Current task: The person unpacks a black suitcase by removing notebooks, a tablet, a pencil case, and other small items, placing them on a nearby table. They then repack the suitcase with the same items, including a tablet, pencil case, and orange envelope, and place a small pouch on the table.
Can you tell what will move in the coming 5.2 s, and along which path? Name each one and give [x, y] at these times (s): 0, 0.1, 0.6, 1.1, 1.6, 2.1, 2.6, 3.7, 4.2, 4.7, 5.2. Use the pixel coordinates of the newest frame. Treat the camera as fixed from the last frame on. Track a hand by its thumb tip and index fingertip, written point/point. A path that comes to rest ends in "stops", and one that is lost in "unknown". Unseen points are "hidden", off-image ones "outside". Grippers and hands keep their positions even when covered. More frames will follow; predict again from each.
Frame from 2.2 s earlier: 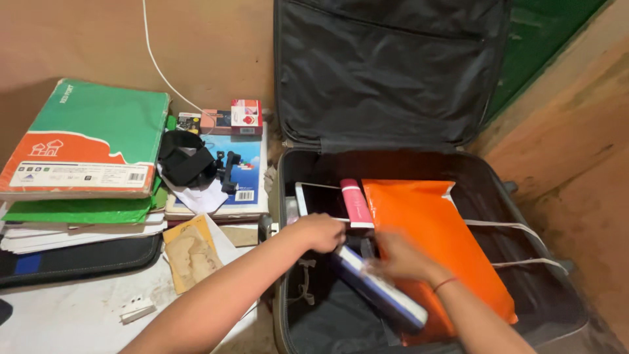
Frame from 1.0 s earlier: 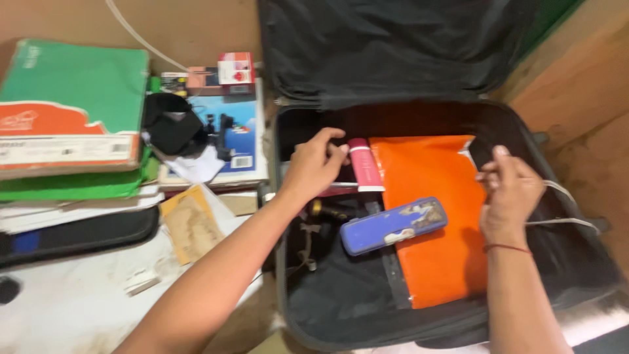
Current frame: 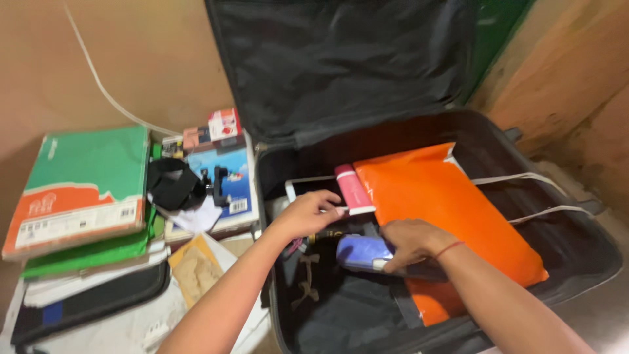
purple pencil case: [388, 258] [391, 237] [395, 202] [389, 209] [396, 209] [394, 194] [402, 184] [381, 197] [383, 179] [385, 196] [379, 198]
left hand: [339, 211]/[336, 199] [335, 185]/[326, 172] [394, 195]/[390, 199] [384, 204]/[380, 202] [378, 198]/[371, 196] [376, 193]/[374, 186] [368, 179]/[375, 176] [383, 195]/[383, 201] [364, 167]/[380, 173] [378, 176]/[370, 178] [381, 177]/[380, 193]
right hand: [393, 267]/[391, 244] [388, 243]/[391, 219] [408, 191]/[393, 199] [399, 193]/[390, 202] [406, 189]/[390, 200] [396, 201]/[400, 183] [458, 174]/[431, 171] [379, 220]/[389, 170] [414, 179]/[403, 180] [466, 174]/[470, 190] [403, 192]/[410, 205]

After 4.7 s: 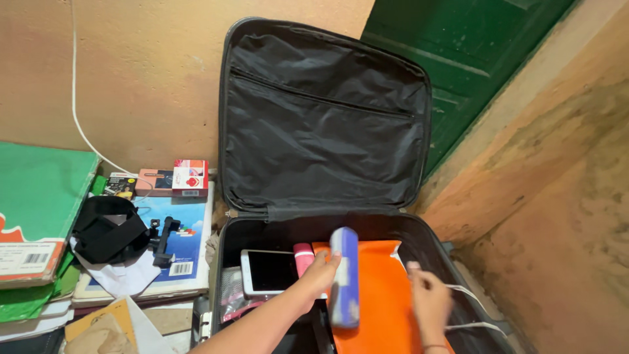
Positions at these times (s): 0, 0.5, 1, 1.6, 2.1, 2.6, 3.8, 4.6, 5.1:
purple pencil case: [344, 278] [334, 276] [356, 286] [357, 287] [342, 319] outside [375, 266] [346, 280] [353, 277]
pink cosmetic tube: [305, 261] [305, 261] [305, 261] [305, 261] [305, 261] hidden [327, 237] [308, 250] [308, 250]
left hand: [339, 255]/[328, 253] [340, 255]/[334, 270] [323, 233]/[337, 247] [323, 251]/[313, 260] [312, 231]/[334, 235] [304, 222]/[318, 220] [332, 232]/[321, 214] [329, 266]/[325, 254] [328, 265]/[333, 253]
right hand: [414, 270]/[414, 285] [355, 272]/[359, 286] [399, 264]/[379, 266] [379, 265]/[372, 267] [389, 268]/[375, 281] [373, 269]/[356, 279] [384, 259]/[373, 254] [352, 265]/[337, 261] [346, 282]/[346, 259]

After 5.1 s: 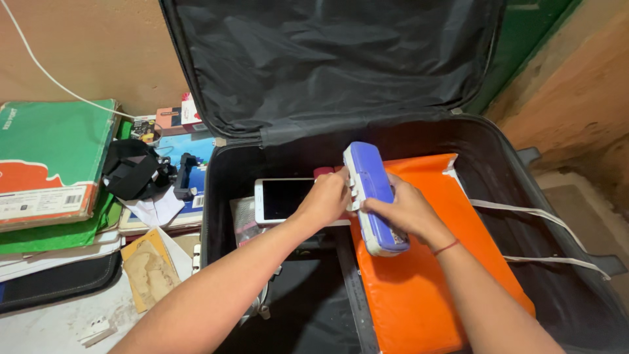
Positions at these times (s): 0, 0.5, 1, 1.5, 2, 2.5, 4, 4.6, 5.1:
purple pencil case: [375, 199] [378, 190] [378, 192] [385, 178] [374, 180] [374, 177] [234, 164] [229, 173] [190, 171]
left hand: [346, 188]/[352, 175] [342, 182]/[354, 163] [341, 183]/[353, 162] [363, 165]/[374, 150] [363, 174]/[369, 159] [367, 174]/[366, 157] [47, 192]/[28, 175] stops
right hand: [365, 205]/[370, 180] [414, 175]/[390, 178] [418, 173]/[397, 180] [386, 186]/[391, 143] [382, 171]/[383, 139] [378, 173]/[386, 140] [223, 163]/[245, 134] [223, 173]/[237, 141] [198, 192]/[175, 160]

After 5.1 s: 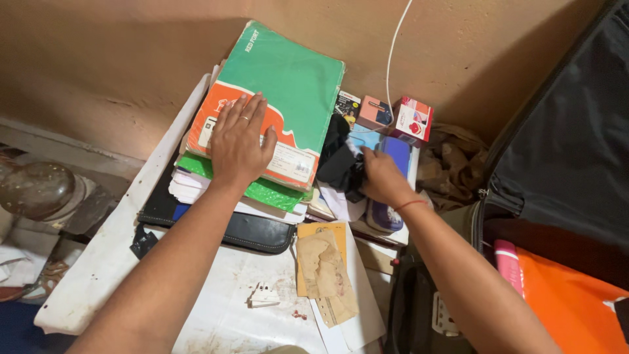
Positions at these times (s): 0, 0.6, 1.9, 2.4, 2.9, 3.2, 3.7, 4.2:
orange envelope: [575, 315] [575, 315] [575, 315] outside outside outside outside outside
black head strap with phone mount: [343, 162] [333, 160] [411, 191] stops
left hand: [268, 128]/[261, 100] [266, 126]/[258, 97] [519, 280]/[510, 276] [501, 326]/[493, 316] [506, 327]/[492, 317] [558, 339]/[528, 317] [577, 309]/[564, 308] outside
right hand: [363, 189]/[358, 145] [350, 177]/[345, 142] [570, 345]/[574, 332] [567, 348]/outside [581, 334]/[587, 340] [613, 339]/outside outside outside

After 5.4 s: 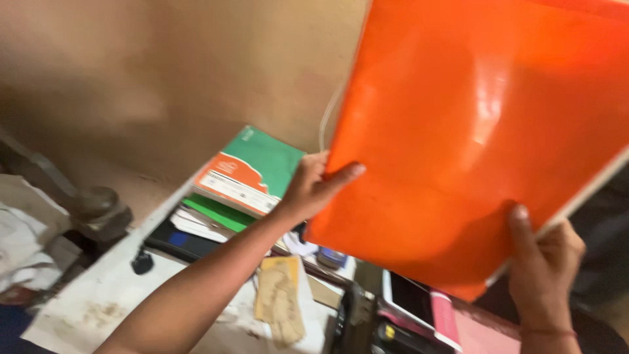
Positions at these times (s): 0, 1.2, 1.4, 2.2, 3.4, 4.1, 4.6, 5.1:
orange envelope: [472, 138] [247, 183] [240, 181] [230, 173] [239, 171] stops
clear pouch with pink zipper: hidden hidden hidden hidden [373, 301] [444, 290] [388, 228] [221, 217]
white tablet with black screen: [411, 299] hidden hidden hidden [422, 279] [400, 297] [400, 297] hidden
left hand: [356, 170]/[352, 172] [215, 153]/[222, 142] [240, 155]/[227, 139] [237, 164]/[230, 148] [398, 265]/[399, 262] [429, 278]/[430, 270] [387, 190]/[383, 182] [234, 218]/[231, 217]
right hand: [518, 210]/[514, 208] [291, 179]/[300, 169] [275, 173]/[291, 161] [251, 195]/[266, 176] [356, 299]/[364, 307] [449, 261]/[445, 275] [400, 191]/[394, 189] [257, 219]/[259, 221]

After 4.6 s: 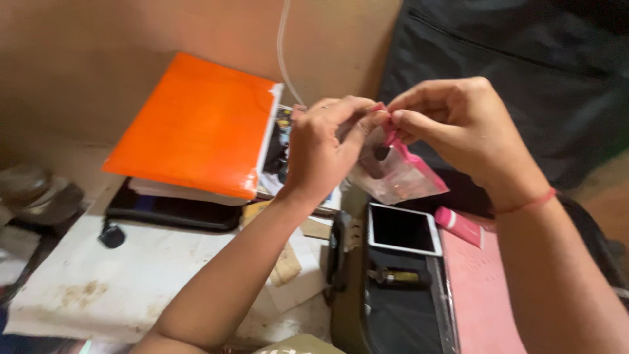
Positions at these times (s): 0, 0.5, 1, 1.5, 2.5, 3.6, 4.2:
clear pouch with pink zipper: [395, 167] [244, 196] [255, 242] [243, 246] [219, 247] [211, 256] [234, 255]
dark red cosmetic bottle: hidden hidden hidden hidden [227, 230] [287, 160] [287, 160]
left hand: [381, 115]/[375, 106] [206, 178]/[202, 177] [236, 224]/[239, 225] [209, 231]/[213, 230] [187, 234]/[187, 225] [190, 244]/[196, 226] [195, 232]/[198, 224]
right hand: [396, 114]/[387, 113] [234, 174]/[237, 175] [281, 239]/[284, 238] [284, 256]/[285, 252] [224, 240]/[229, 226] [219, 263]/[211, 245] [236, 240]/[231, 229]

